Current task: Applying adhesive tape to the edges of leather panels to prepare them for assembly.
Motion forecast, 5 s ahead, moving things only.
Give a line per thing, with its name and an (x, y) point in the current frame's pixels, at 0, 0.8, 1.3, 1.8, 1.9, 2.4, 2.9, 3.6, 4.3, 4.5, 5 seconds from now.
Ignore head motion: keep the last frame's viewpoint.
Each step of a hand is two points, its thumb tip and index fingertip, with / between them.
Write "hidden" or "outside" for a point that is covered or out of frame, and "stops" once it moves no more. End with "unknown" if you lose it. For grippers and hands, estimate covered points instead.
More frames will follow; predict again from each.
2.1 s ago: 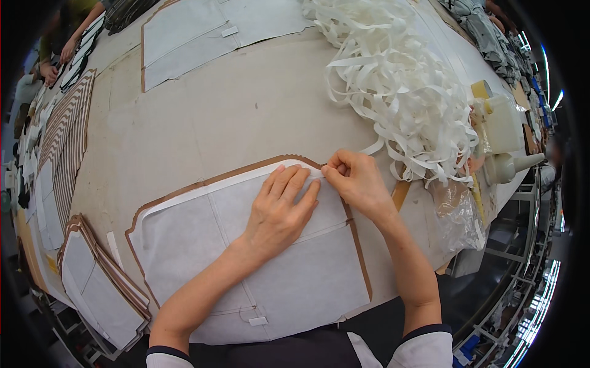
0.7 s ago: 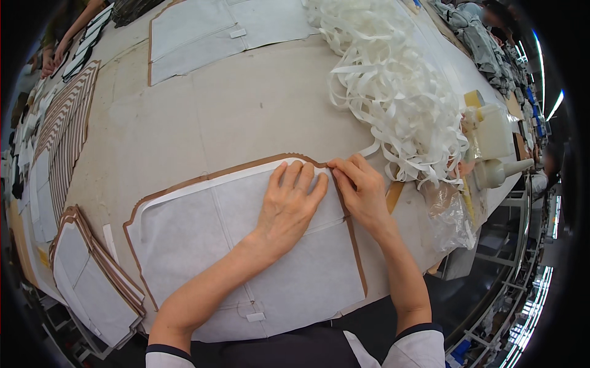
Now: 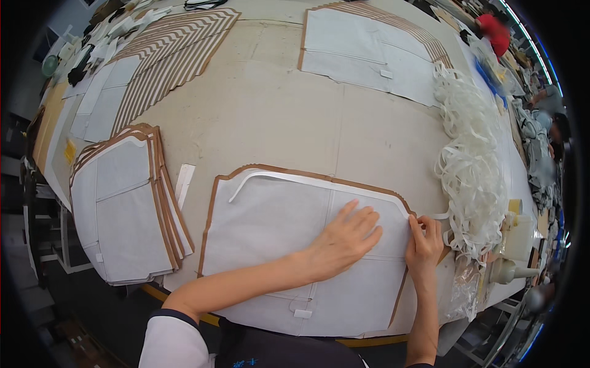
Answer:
white adhesive tape strip: (330, 186) (309, 183) (320, 185) (324, 186) stops
left hand: (366, 244)/(378, 227) (283, 179)/(275, 168) (294, 194)/(291, 191) (259, 178)/(256, 178) (258, 178)/(254, 178) (256, 176)/(250, 180) (297, 187)/(291, 182) (277, 176)/(278, 178) (257, 177)/(251, 180) (247, 176)/(242, 178) (247, 174)/(239, 178)
right hand: (417, 233)/(414, 218) (308, 210)/(299, 191) (316, 216)/(314, 199) (319, 215)/(322, 199) (319, 216)/(321, 198) (318, 217)/(320, 196) (318, 225)/(315, 205) (316, 223)/(320, 200) (317, 218)/(321, 195) (318, 219)/(320, 195) (322, 217)/(318, 191)

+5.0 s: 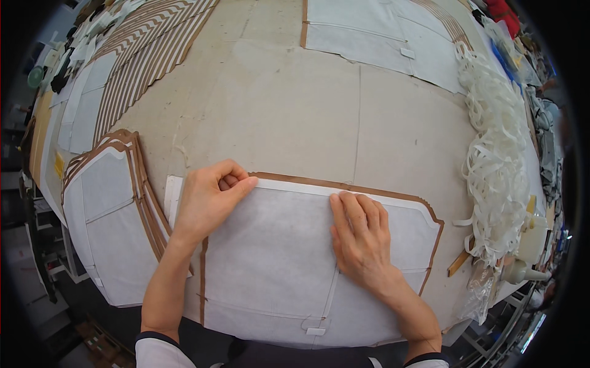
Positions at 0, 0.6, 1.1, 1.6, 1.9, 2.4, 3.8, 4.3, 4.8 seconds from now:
left hand: (251, 181)/(242, 184) (254, 182)/(247, 187) (255, 179)/(246, 182) (249, 192)/(239, 180) (233, 194)/(229, 191) (231, 193)/(229, 193) (222, 224)/(221, 209) (220, 219)/(216, 205) (220, 217)/(218, 201)
right hand: (342, 228)/(338, 199) (326, 222)/(320, 194) (304, 218)/(298, 187) (276, 216)/(267, 186) (277, 215)/(264, 184) (279, 213)/(259, 180) (267, 221)/(242, 194) (266, 223)/(236, 201) (262, 221)/(232, 197)

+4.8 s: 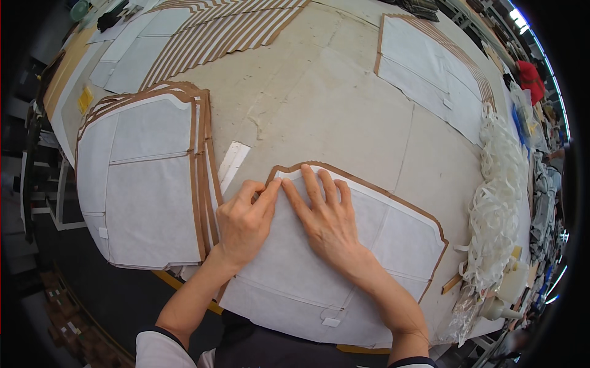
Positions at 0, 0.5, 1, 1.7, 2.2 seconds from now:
left hand: (274, 195)/(279, 178) (275, 195)/(280, 178) (274, 191)/(277, 177) (277, 189)/(279, 176) (267, 188)/(269, 171)
right hand: (309, 208)/(291, 179) (307, 207)/(299, 175) (299, 207)/(295, 178) (299, 209)/(290, 182) (308, 209)/(317, 175)

